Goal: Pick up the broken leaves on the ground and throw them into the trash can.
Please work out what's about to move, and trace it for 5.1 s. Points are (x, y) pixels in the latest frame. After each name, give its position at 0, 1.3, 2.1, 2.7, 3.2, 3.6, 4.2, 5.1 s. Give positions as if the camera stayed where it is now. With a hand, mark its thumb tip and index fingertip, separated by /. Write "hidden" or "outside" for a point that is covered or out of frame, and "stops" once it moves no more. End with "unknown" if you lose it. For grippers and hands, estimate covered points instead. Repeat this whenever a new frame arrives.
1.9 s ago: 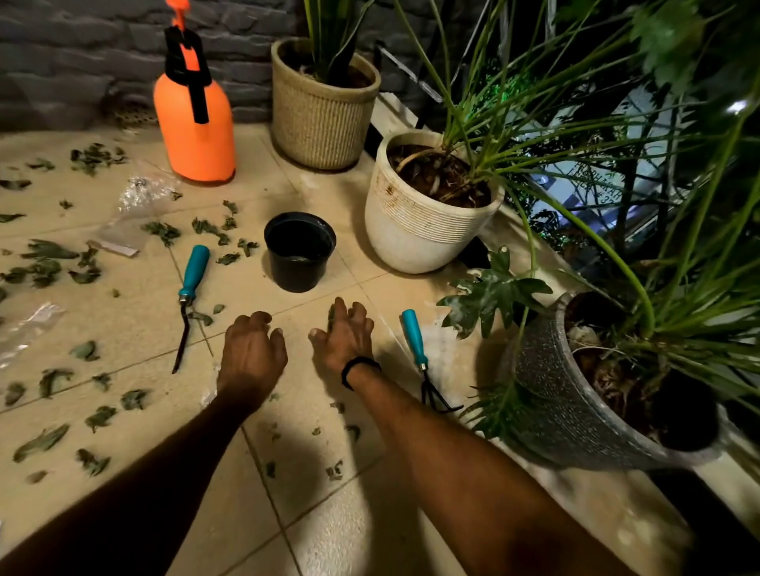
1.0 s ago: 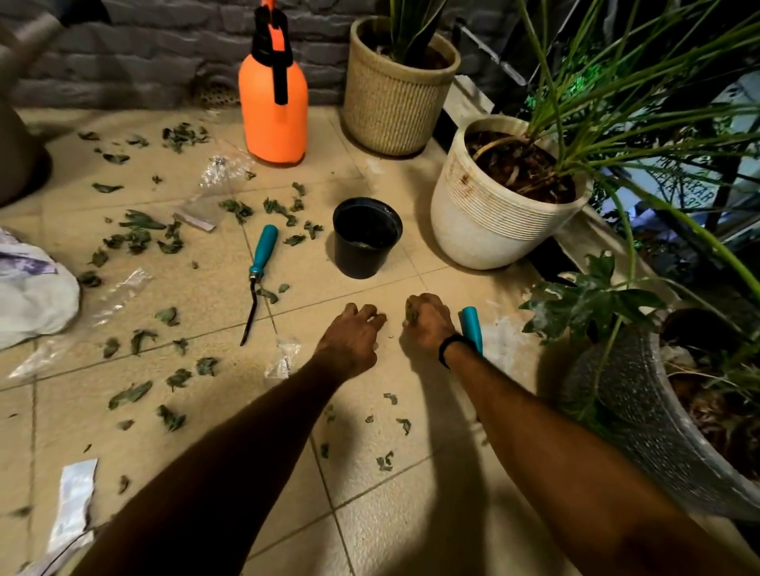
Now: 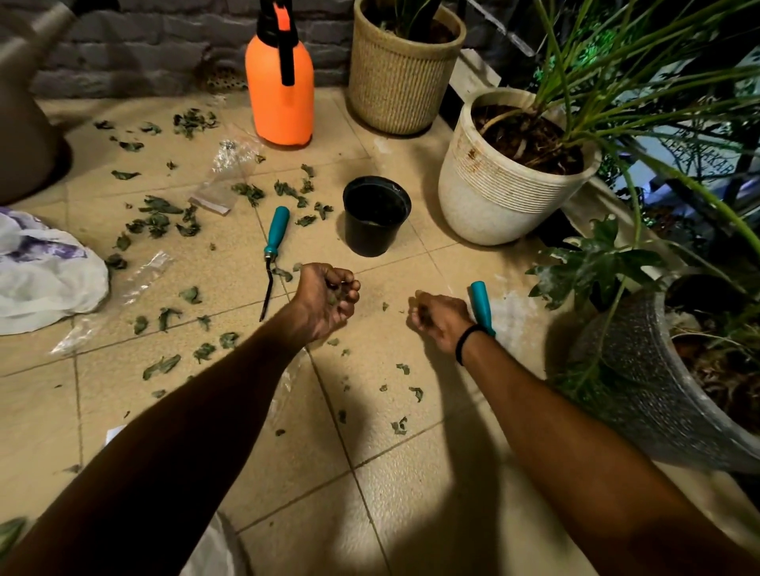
handful of small leaf scraps: (422, 315) hidden (429, 378) (420, 353) (410, 383) (401, 408) (383, 415) (343, 385)
left hand: (338, 284)/(348, 281) (338, 341)/(326, 332) (346, 386)/(340, 387) (386, 389)/(379, 387) (330, 346)/(333, 351) (338, 351)/(337, 356) (318, 382)/(320, 416) (309, 416)/(311, 411)
right hand: (415, 298)/(415, 301) (406, 342)/(403, 343) (433, 383)/(421, 384) (415, 362)/(406, 360) (402, 377)/(393, 370) (391, 427)/(389, 402) (392, 421)/(390, 409) (349, 391)/(346, 387)

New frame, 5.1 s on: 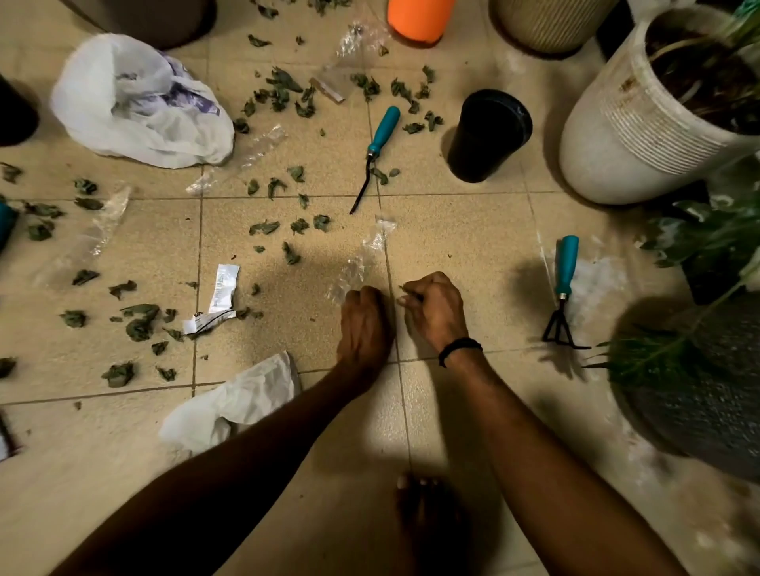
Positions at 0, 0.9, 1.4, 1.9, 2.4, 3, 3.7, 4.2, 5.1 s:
handful of small leaf scraps: (410, 291) (436, 299) (428, 284) hidden hidden (336, 271) hidden hidden hidden
left hand: (376, 305)/(378, 303) (380, 326)/(380, 320) (332, 290)/(347, 289) (337, 297)/(334, 295) (343, 314)/(341, 320) (257, 259)/(267, 263) unknown
right hand: (414, 298)/(412, 295) (431, 302)/(429, 302) (427, 288)/(416, 289) (416, 278)/(416, 276) (395, 290)/(398, 288) (329, 277)/(329, 273) unknown

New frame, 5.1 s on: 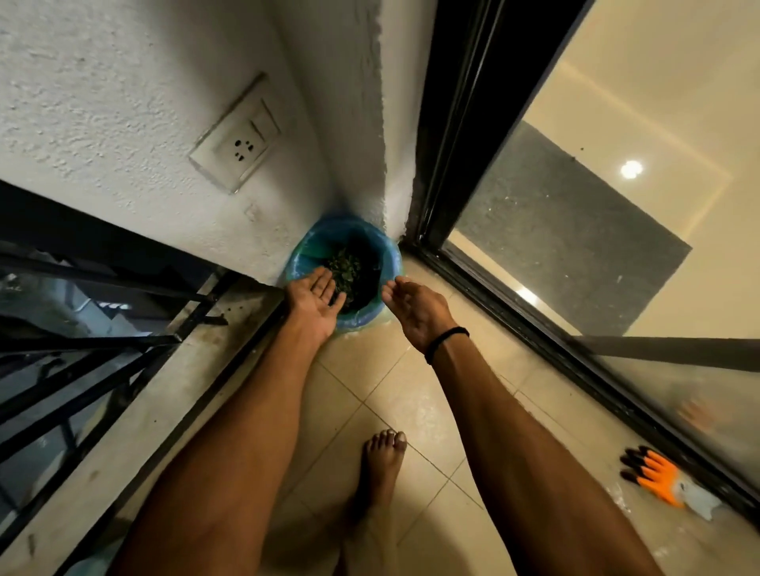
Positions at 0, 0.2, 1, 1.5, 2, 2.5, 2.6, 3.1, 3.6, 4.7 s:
left hand: (313, 281)/(328, 268) (348, 279)/(356, 274) outside outside outside outside outside outside outside outside
right hand: (399, 284)/(392, 281) (421, 307)/(418, 302) outside outside outside outside outside outside outside outside

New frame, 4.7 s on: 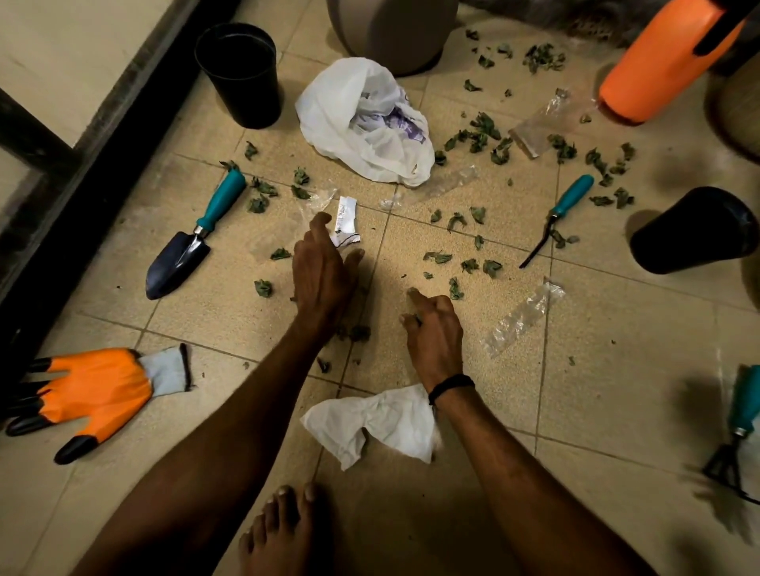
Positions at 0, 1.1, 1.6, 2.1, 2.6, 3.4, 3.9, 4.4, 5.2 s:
handful of dried green leaves: hidden hidden hidden hidden hidden (450, 219) (410, 257) (355, 309) (284, 310)
handful of dried green leaves: hidden (469, 262) (480, 243) (493, 221) (460, 214) (450, 248) (447, 254) (427, 270) (442, 273)
left hand: (360, 254)/(327, 221) (387, 341)/(373, 325) (401, 283)/(399, 282) (439, 262)/(434, 263) (432, 253)/(425, 265) (447, 216)/(448, 211) (443, 226)/(440, 228) (356, 300)/(358, 298) (276, 296)/(289, 289)
right hand: (411, 316)/(414, 294) (451, 263)/(466, 257) (484, 245)/(482, 240) (498, 223)/(492, 209) (461, 219)/(465, 220) (454, 250)/(459, 240) (447, 256)/(449, 259) (433, 274)/(430, 271) (432, 241)/(426, 262)

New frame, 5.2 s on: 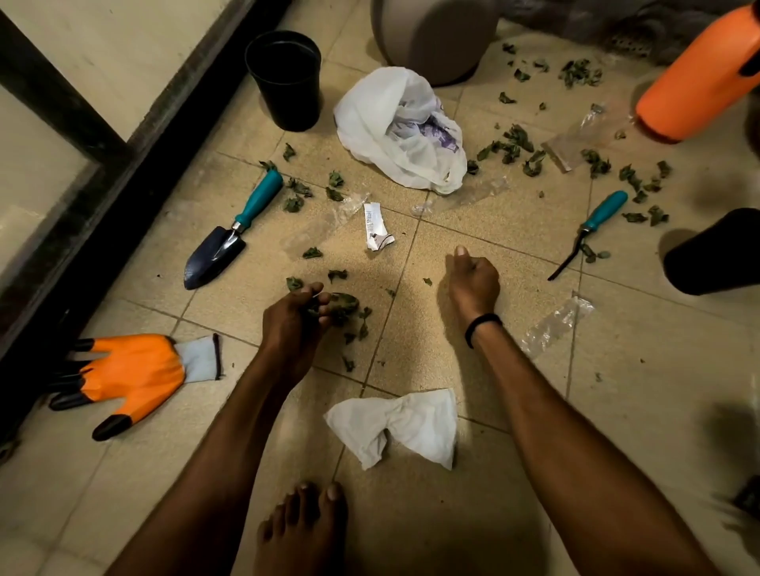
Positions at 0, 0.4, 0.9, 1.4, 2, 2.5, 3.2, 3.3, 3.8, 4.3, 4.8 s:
handful of dried green leaves: (315, 308) (358, 299) hidden hidden hidden hidden hidden hidden (292, 334) (330, 352) (301, 365)
handful of dried green leaves: (470, 281) (477, 283) (486, 285) (376, 283) (366, 280) (358, 277) (402, 289) (396, 288) (352, 289) (348, 286) (330, 299)
left hand: (308, 294)/(321, 288) (389, 281)/(378, 301) (434, 280)/(428, 280) (301, 280)/(309, 282) (300, 264)/(268, 264) (263, 287)/(273, 281) (348, 297)/(335, 304) (332, 290)/(327, 305) (296, 315)/(303, 311) (348, 365)/(336, 333) (312, 334)/(311, 339)
right hand: (463, 249)/(456, 269) (475, 280)/(475, 279) (476, 278)/(472, 279) (360, 273)/(364, 282) (328, 255)/(324, 243) (344, 278)/(354, 276) (389, 289)/(395, 284) (392, 289)/(396, 289) (352, 298)/(351, 284) (348, 286)/(349, 282) (331, 302)/(330, 300)

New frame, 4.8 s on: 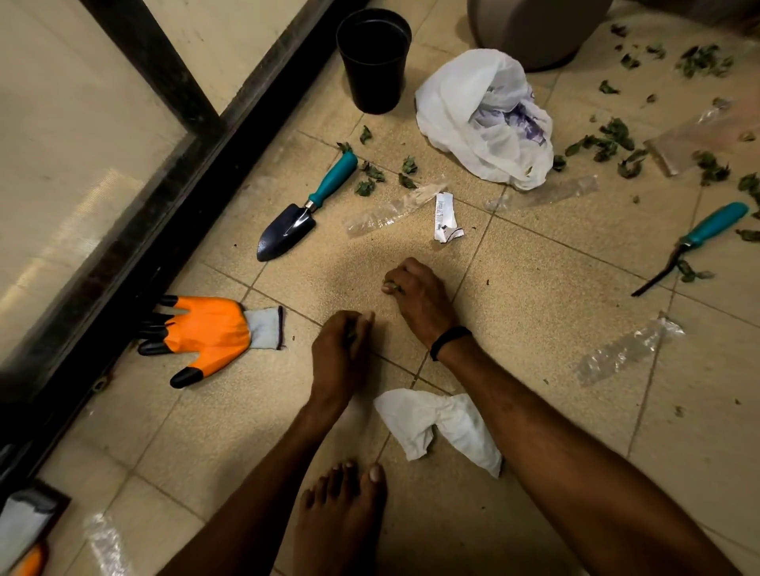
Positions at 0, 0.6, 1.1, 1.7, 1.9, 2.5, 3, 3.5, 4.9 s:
handful of dried green leaves: (356, 347) (325, 355) (333, 355) (224, 370) (226, 368) (153, 406) outside hidden hidden
handful of dried green leaves: (391, 286) (407, 293) (386, 305) (299, 340) (283, 348) (189, 398) hidden hidden hidden
left hand: (372, 319)/(369, 324) (395, 512)/(369, 460) (328, 352)/(330, 340) (370, 492)/(348, 439) (363, 482)/(337, 431) (330, 493)/(314, 457) unknown
right hand: (392, 290)/(391, 287) (394, 279)/(388, 277) (367, 300)/(360, 296) (296, 341)/(293, 334) (310, 337)/(302, 339) (144, 376)/(138, 371) unknown

